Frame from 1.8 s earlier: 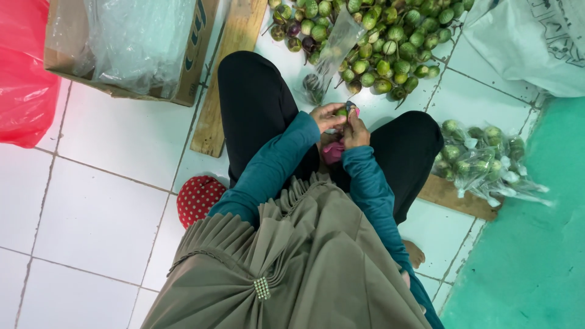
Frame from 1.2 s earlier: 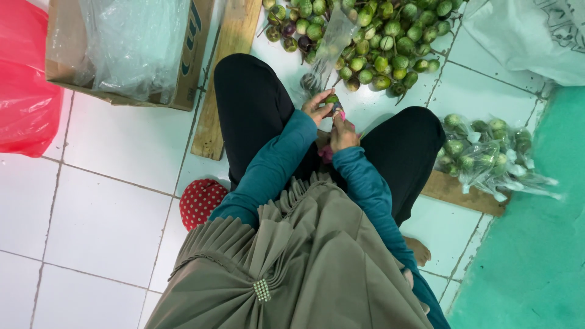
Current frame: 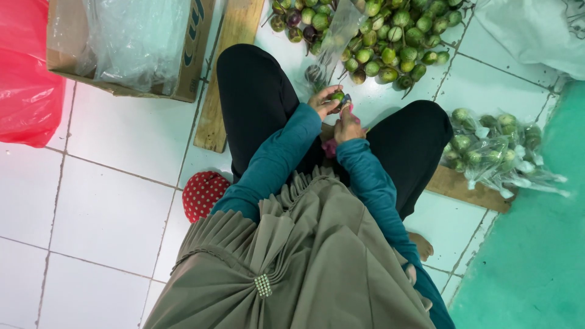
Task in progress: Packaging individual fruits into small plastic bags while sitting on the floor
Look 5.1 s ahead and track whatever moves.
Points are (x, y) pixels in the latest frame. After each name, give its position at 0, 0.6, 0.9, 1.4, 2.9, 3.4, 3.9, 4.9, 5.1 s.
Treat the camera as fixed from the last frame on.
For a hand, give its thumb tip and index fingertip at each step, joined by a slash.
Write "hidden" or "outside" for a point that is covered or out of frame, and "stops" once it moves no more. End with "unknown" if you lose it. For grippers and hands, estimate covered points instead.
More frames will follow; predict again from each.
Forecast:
small green eggplant: (337, 97) (341, 103) (338, 101) (340, 106) (335, 103) (330, 107) (340, 102) stops
pink patterned cloth: (332, 142) (334, 141) (332, 142) (333, 142) (334, 143) (351, 122) (334, 141) (341, 137) (341, 136)
left hand: (341, 97)/(340, 84) (344, 104)/(346, 91) (347, 104)/(343, 90) (345, 103)/(344, 92) (341, 95)/(340, 95) (343, 93)/(339, 99) (348, 96)/(341, 94) (343, 103)/(339, 91) (339, 98)/(337, 88)
right hand: (336, 120)/(340, 104) (343, 116)/(350, 102) (341, 117)/(348, 102) (342, 118)/(350, 102) (340, 121)/(345, 108) (335, 124)/(339, 107) (344, 120)/(350, 102) (365, 114)/(376, 100) (367, 107)/(378, 92)

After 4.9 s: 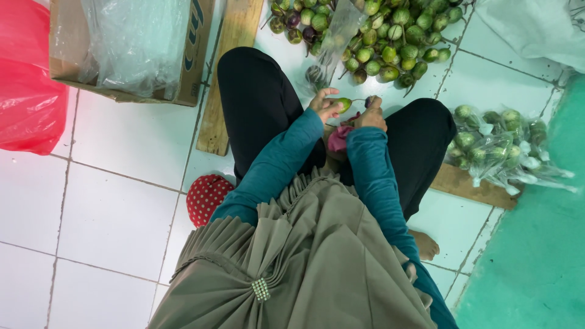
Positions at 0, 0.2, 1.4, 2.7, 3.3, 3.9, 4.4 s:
small green eggplant: (343, 105) (341, 103) (340, 108) (337, 101) (331, 101) (332, 104) (339, 107)
left hand: (343, 103)/(339, 91) (339, 98)/(336, 89) (341, 97)/(339, 103) (339, 96)/(339, 91) (335, 94)/(335, 87) (332, 96)/(332, 94) (338, 96)/(341, 101)
right hand: (365, 114)/(375, 99) (366, 107)/(378, 91) (345, 113)/(355, 100) (346, 114)/(349, 98) (340, 117)/(338, 102) (342, 111)/(347, 95) (349, 107)/(359, 96)

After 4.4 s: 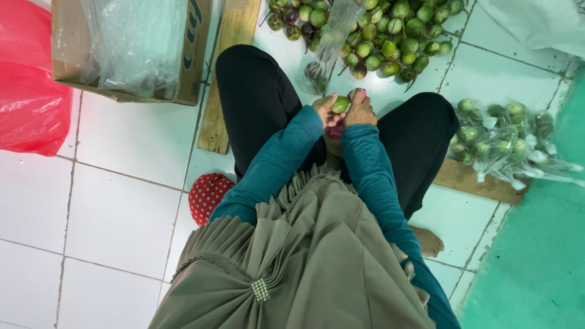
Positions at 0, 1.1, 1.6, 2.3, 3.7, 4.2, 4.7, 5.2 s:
small green eggplant: (340, 104) (339, 96) (334, 94) (351, 53) hidden hidden hidden hidden
pink patterned cloth: (336, 130) (333, 127) (329, 131) (327, 94) stops
small clear plastic bag of eggplants: (331, 45) (331, 45) (331, 45) (331, 45) (326, 56) (358, 27) (398, 31) (392, 22)
left hand: (339, 94)/(342, 99) (339, 92)/(339, 87) (338, 93)/(333, 82) (351, 54)/(349, 25) (338, 23)/(331, 20) (331, 23)/outside (358, 100)/(386, 45) (362, 86)/(374, 28)
right hand: (350, 105)/(360, 93) (339, 115)/(349, 101) (340, 104)/(348, 117) (366, 46)/(365, 44) (336, 45)/(343, 38) outside/(392, 10) outside outside

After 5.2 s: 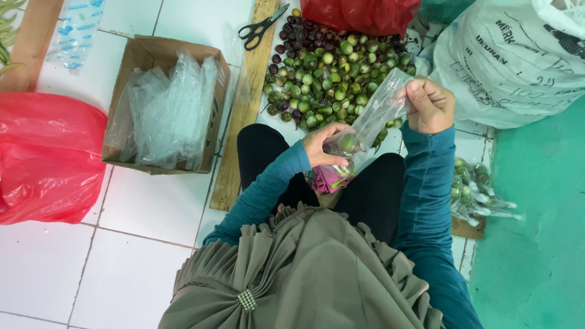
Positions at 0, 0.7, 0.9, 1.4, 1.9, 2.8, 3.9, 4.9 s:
small clear plastic bag of eggplants: (364, 128) (353, 148) (357, 156) (350, 160) (345, 176) (350, 177) (341, 192) (330, 179)
left hand: (350, 166)/(353, 129) (361, 170)/(365, 161) (363, 173)/(370, 171) (350, 173)/(355, 176) (349, 185)/(349, 192) (348, 182)/(343, 193) (340, 189)/(332, 196) (331, 168)/(334, 156)
right hand: (412, 78)/(400, 92) (363, 119)/(365, 123) (369, 124)/(369, 123) (359, 153)/(362, 146) (332, 170)/(334, 163) (383, 156)/(390, 149) (344, 198)/(340, 174) (337, 171)/(335, 173)

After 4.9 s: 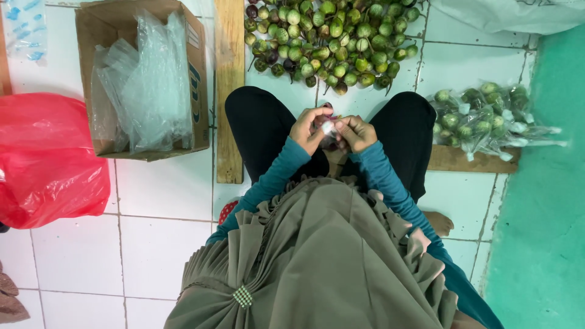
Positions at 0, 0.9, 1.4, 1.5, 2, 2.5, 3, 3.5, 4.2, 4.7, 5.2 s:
pink patterned cloth: (327, 117) (327, 117) (327, 117) (327, 117) (327, 117) (327, 117) (327, 117) (327, 117) (327, 117) (328, 127) (331, 131)
small clear plastic bag of eggplants: (329, 135) (329, 136) (331, 137) (333, 136) (352, 136) (398, 137) (488, 86) (449, 95) stops
left hand: (329, 123)/(330, 109) (329, 130)/(326, 126) (329, 126)/(330, 123) (330, 127)/(332, 124) (348, 138)/(355, 121) (395, 150)/(407, 122) (474, 108)/(500, 79) (437, 127)/(452, 109) (383, 111)/(386, 93) (325, 131)/(321, 112) (324, 112)/(320, 104)
right hand: (337, 124)/(336, 126) (331, 129)/(336, 124) (336, 129)/(354, 114) (333, 130)/(340, 117) (360, 122)/(362, 119) (416, 124)/(415, 118) (516, 83)/(519, 75) (461, 96)/(459, 93) (391, 96)/(385, 86) (331, 130)/(334, 116) (335, 142)/(327, 139)

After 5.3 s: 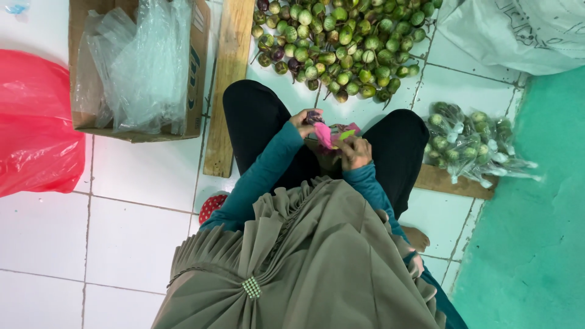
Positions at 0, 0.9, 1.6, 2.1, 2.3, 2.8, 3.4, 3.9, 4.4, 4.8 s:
pink patterned cloth: (329, 134) (339, 154) (335, 150) (380, 151) (394, 159) (381, 163) (382, 163) (360, 134) (325, 123) (316, 120)
small green eggplant: hidden hidden hidden hidden hidden hidden (375, 59) (355, 103) (322, 87) (307, 88)
left hand: (321, 126)/(323, 110) (341, 147)/(350, 146) (349, 134)/(346, 139) (366, 153)/(366, 150) (374, 124)/(374, 122) (378, 76)/(386, 64) (383, 59)/(382, 49) (359, 100)/(359, 91) (329, 81)/(316, 67) (314, 80)/(300, 68)
right hand: (345, 146)/(334, 141) (344, 164)/(342, 134) (345, 163)/(349, 167) (407, 159)/(402, 151) (438, 153)/(433, 147) (409, 149)/(411, 148) (411, 149)/(410, 149) (359, 131)/(375, 114) (327, 122)/(331, 103) (318, 122)/(323, 99)

